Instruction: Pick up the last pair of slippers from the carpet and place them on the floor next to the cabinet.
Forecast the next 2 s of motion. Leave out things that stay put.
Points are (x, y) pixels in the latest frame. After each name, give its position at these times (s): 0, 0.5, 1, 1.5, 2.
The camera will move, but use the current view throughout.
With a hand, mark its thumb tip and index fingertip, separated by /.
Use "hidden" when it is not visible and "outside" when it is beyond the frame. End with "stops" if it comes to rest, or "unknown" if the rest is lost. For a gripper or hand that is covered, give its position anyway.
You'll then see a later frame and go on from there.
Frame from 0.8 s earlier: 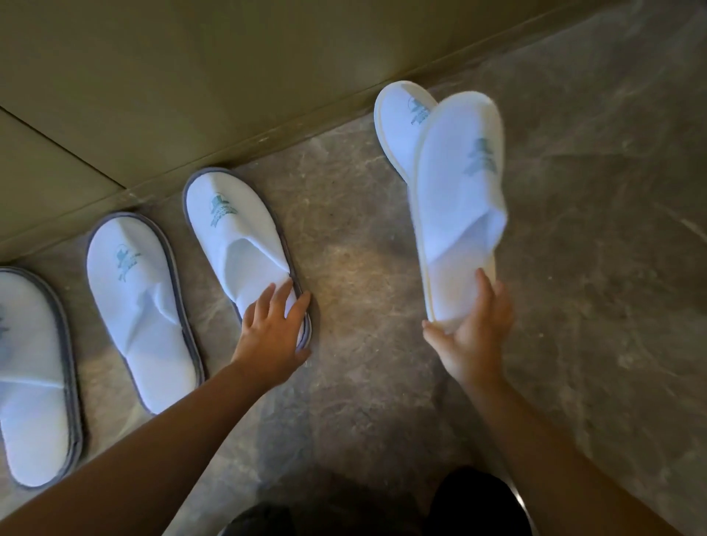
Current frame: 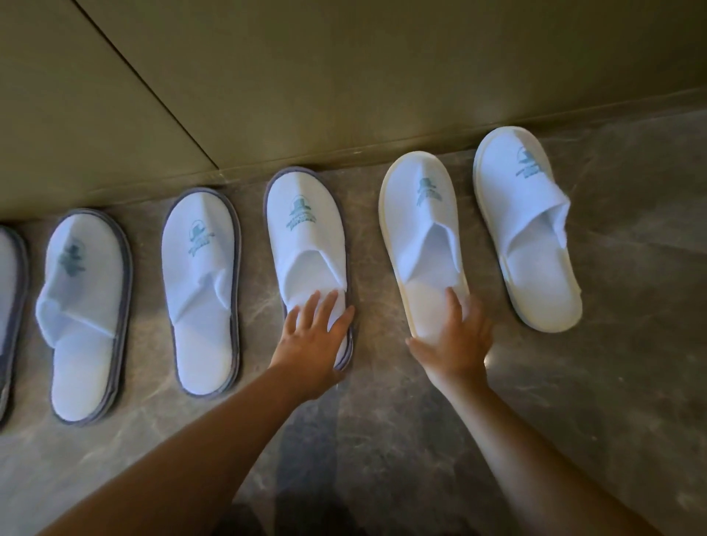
white slipper with cream trim: (527, 228) (527, 228) (527, 228) (553, 224) (560, 221)
left hand: (348, 363)/(351, 297) (349, 363)/(351, 297) (349, 364)/(350, 297) (432, 354)/(426, 280) (435, 354)/(427, 281)
right hand: (407, 337)/(447, 287) (403, 335)/(442, 285) (397, 333)/(438, 283) (510, 307)/(579, 274) (506, 308)/(562, 270)

